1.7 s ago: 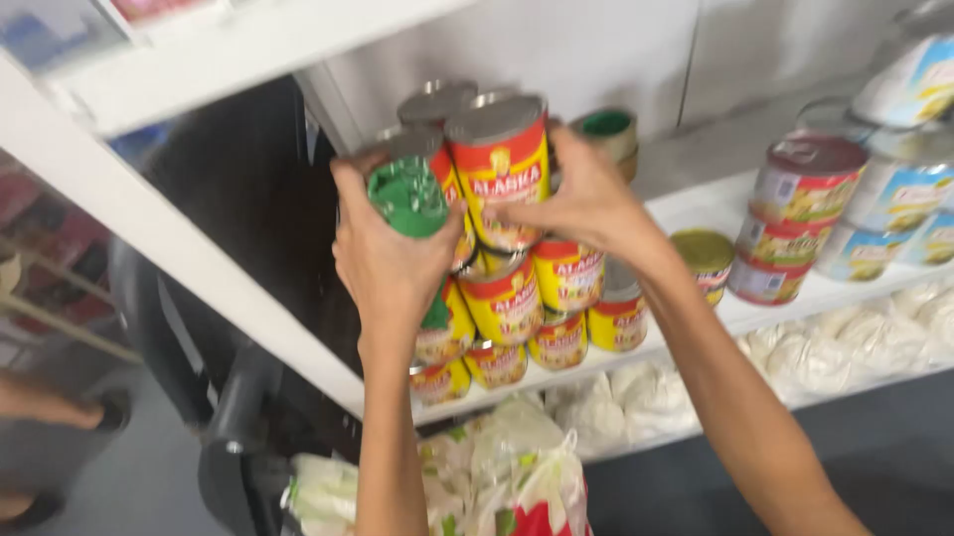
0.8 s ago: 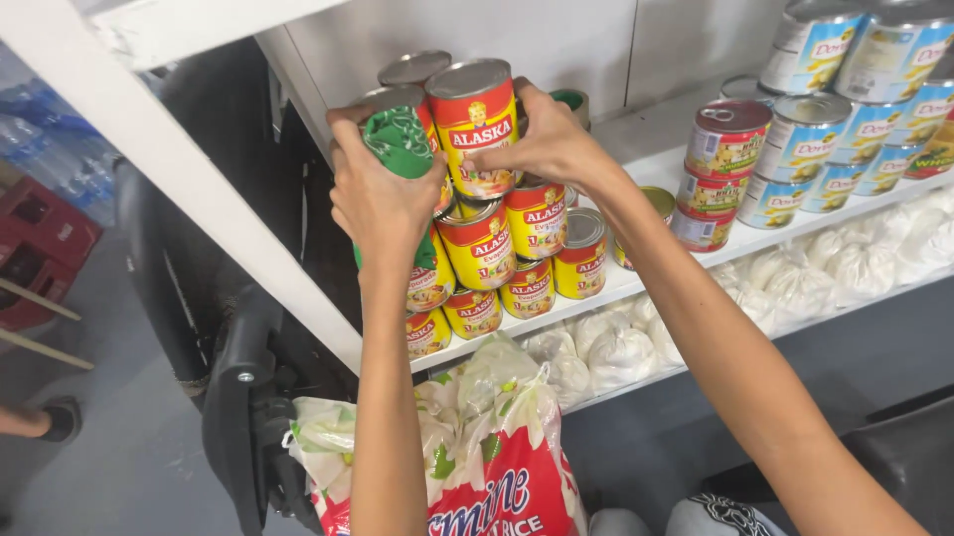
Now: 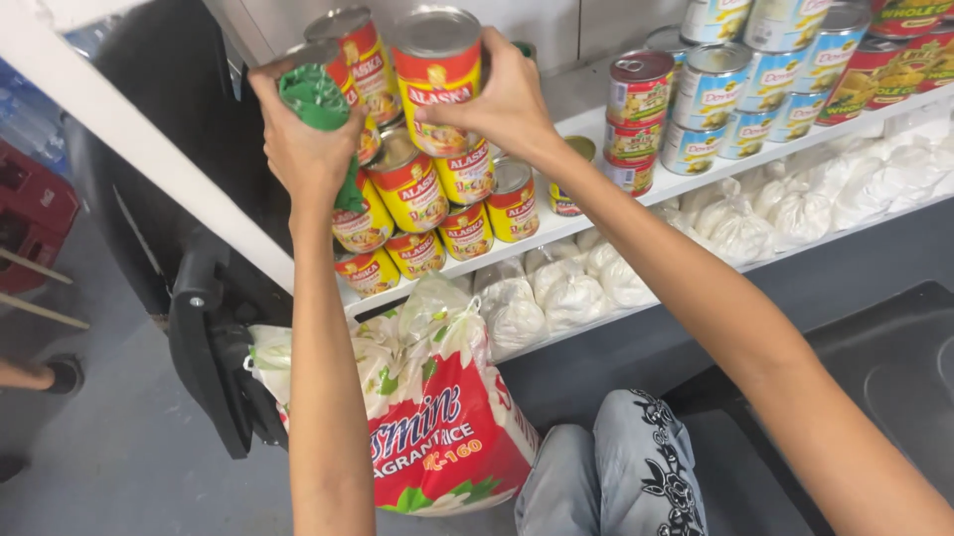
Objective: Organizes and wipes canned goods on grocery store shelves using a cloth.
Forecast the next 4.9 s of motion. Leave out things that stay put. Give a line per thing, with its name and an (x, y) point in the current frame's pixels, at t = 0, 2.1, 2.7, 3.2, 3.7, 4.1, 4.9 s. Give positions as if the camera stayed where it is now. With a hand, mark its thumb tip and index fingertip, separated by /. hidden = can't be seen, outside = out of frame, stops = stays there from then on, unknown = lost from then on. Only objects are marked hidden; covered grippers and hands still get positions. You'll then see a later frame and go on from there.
green patterned cloth: (315, 98) hidden hidden (451, 287) outside outside outside
red and yellow Alaska can: (440, 82) outside outside outside outside stops
red and yellow Alaska can: (317, 92) hidden hidden (481, 219) outside outside outside
right hand: (425, 114)/(458, 50) (910, 419)/outside (914, 431)/outside (944, 449)/outside (937, 516)/outside (913, 510)/outside (892, 511)/(912, 494)

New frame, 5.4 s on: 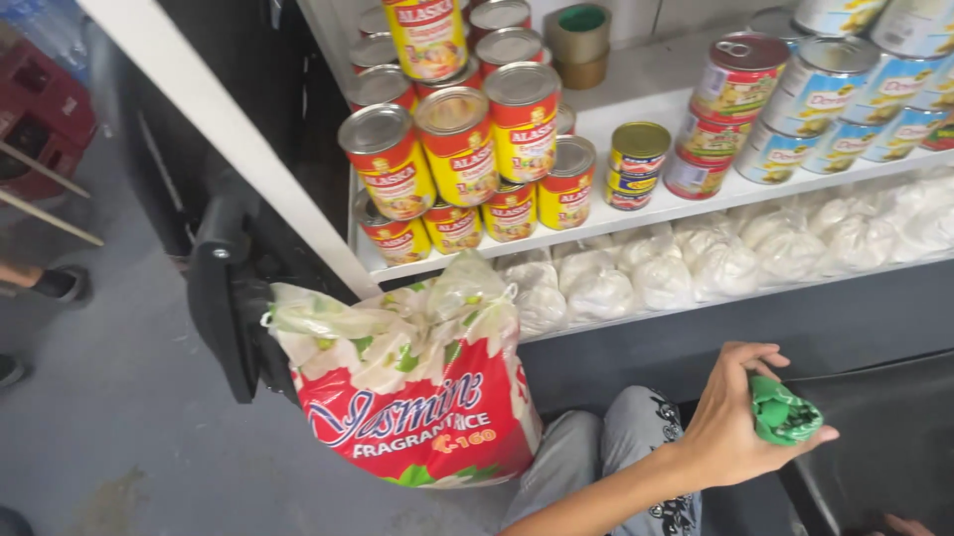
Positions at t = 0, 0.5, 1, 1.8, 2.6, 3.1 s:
green patterned cloth: (781, 412) (487, 293) (393, 135) (396, 136) (516, 332) (941, 485)
red and yellow Alaska can: (426, 36) (426, 36) outside outside outside outside
red and yellow Alaska can: (388, 161) (388, 161) (372, 125) (369, 116) (487, 246) outside
left hand: (823, 444)/(764, 365) (522, 278)/(490, 250) (412, 153)/(373, 99) (416, 164)/(374, 100) (545, 286)/(519, 280) outside
right hand: (886, 502)/(896, 493) (649, 295)/(650, 272) (429, 3)/outside (476, 25)/outside (939, 497)/outside outside

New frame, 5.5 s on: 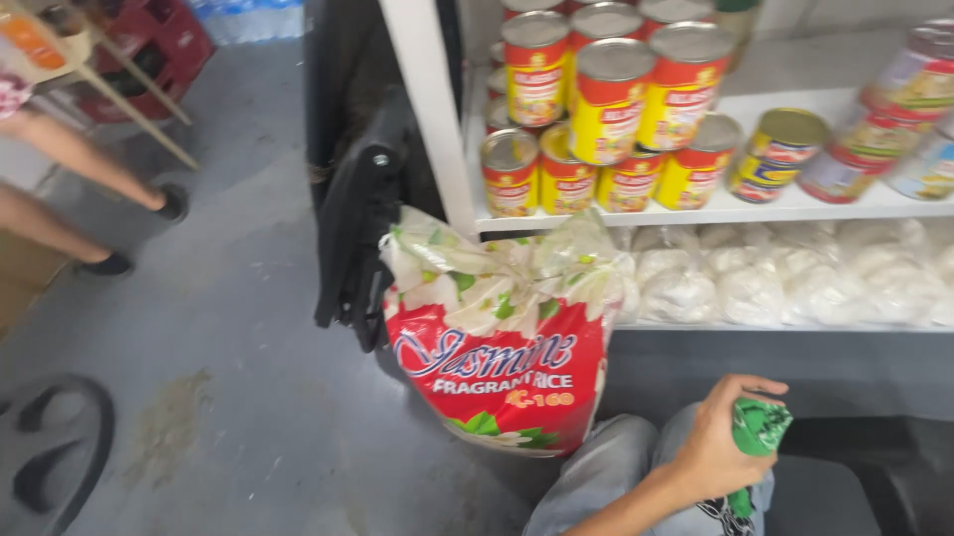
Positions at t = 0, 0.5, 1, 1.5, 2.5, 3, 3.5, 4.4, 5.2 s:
green patterned cloth: (759, 427) (713, 404) (823, 437) outside outside outside outside (596, 141) (541, 134)
red and yellow Alaska can: (683, 85) (683, 85) (683, 85) (683, 85) (683, 85) (683, 85) (683, 85) (683, 85) (614, 119)
red and yellow Alaska can: (610, 101) (610, 101) (610, 101) (610, 101) (610, 101) (610, 101) (610, 101) (572, 120) (539, 124)
black plastic chair: (879, 469) (879, 469) (879, 469) outside outside outside outside outside outside
left hand: (770, 444)/(768, 396) (737, 410)/(719, 382) (868, 453)/(825, 407) outside outside outside outside (606, 157)/(595, 92) (574, 139)/(517, 109)

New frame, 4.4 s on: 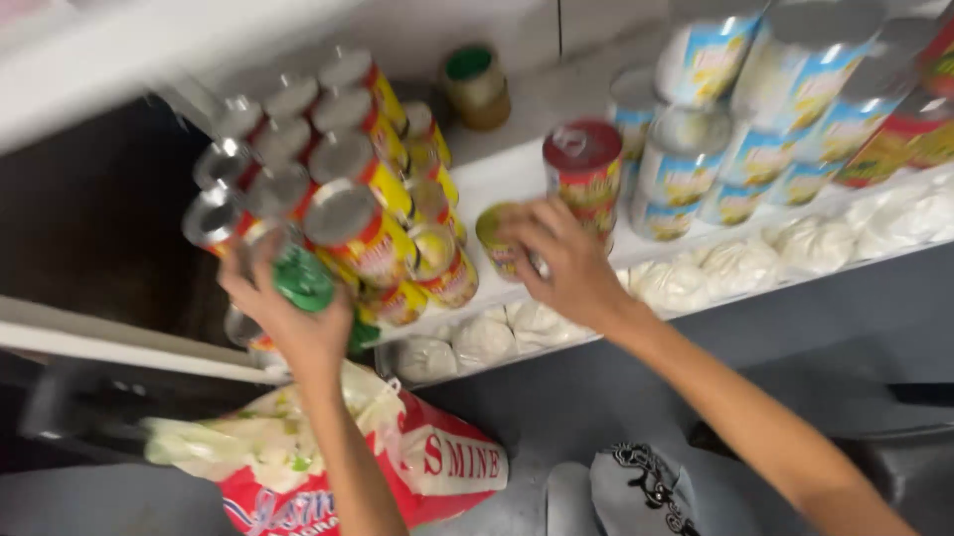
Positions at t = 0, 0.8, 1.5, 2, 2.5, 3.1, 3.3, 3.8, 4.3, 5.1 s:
green patterned cloth: (304, 278) (271, 264) (292, 263) (272, 264) (572, 430) outside outside outside outside outside
red and yellow Alaska can: (358, 231) (352, 229) (367, 243) (413, 282) outside outside outside outside outside outside
red and yellow Alaska can: (279, 256) (279, 250) (280, 252) (262, 246) (532, 352) outside outside outside outside outside
left hand: (334, 281)/(275, 236) (310, 258)/(232, 247) (325, 254)/(231, 248) (312, 250)/(221, 242) (587, 438)/(527, 382) outside outside outside outside outside
right hand: (517, 250)/(504, 234) (342, 261)/(360, 163) (355, 273)/(370, 183) (403, 314)/(439, 228) outside outside outside outside outside outside

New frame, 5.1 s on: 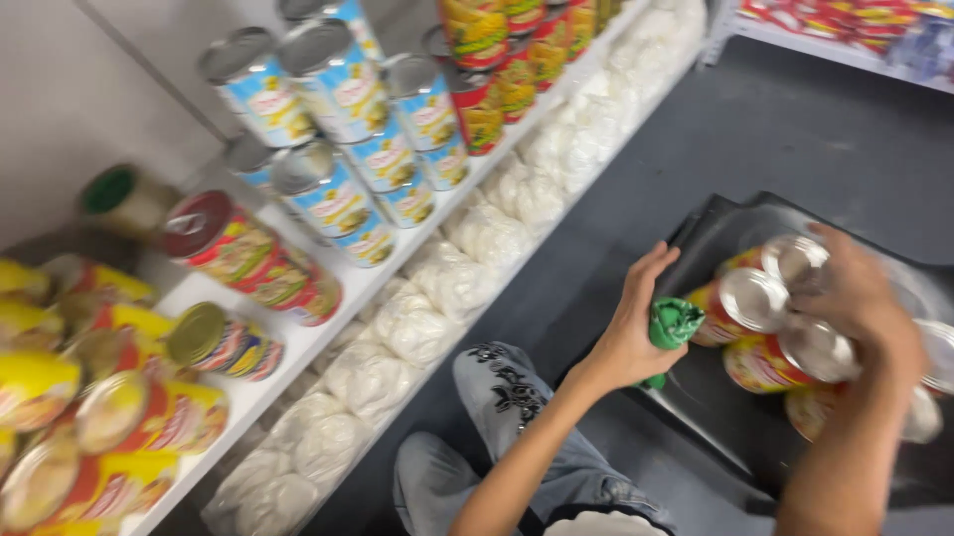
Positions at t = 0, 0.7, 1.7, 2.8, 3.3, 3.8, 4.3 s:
green patterned cloth: (674, 322) (62, 535) (86, 529) outside (646, 369) (714, 380) (727, 382)
red and yellow Alaska can: (149, 417) (149, 417) (155, 428) (377, 418) (768, 386) (796, 401) (796, 398)
red and yellow Alaska can: (75, 484) (55, 500) (45, 514) (190, 492) (671, 341) (734, 348) (739, 344)
left hand: (683, 340)/(673, 251) (95, 499)/outside (111, 489)/outside (295, 490)/(132, 480) (677, 385)/(658, 302) (739, 398)/(724, 315) (744, 396)/(721, 313)
right hand: (798, 307)/(818, 227) (119, 454)/(57, 425) (166, 463)/(73, 402) (385, 472)/(346, 346) (730, 393)/(812, 339) (752, 403)/(836, 381) (758, 406)/(819, 377)

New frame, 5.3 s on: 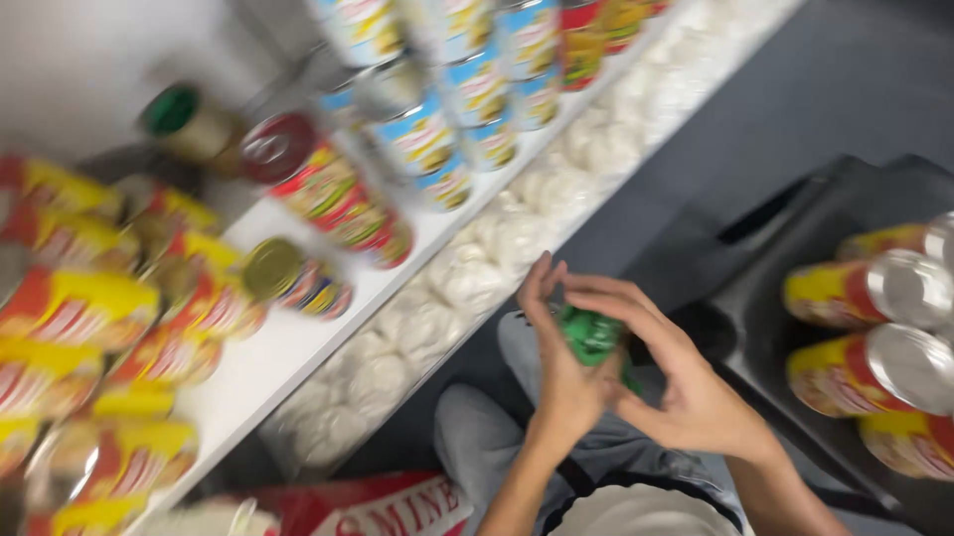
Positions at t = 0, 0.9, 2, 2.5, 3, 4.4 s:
green patterned cloth: (592, 333) (63, 506) (88, 511) (149, 526) hidden (665, 325)
red and yellow Alaska can: (112, 462) (83, 495) (100, 489) (115, 488) hidden (664, 285)
red and yellow Alaska can: (75, 305) (27, 341) (87, 292) outside (688, 139) outside
left hand: (619, 336)/(548, 259) (88, 467)/outside (73, 476)/outside (134, 465)/(99, 529) unknown
right hand: (612, 391)/(571, 302) outside (26, 345)/(12, 268) outside (674, 211)/(802, 66) outside

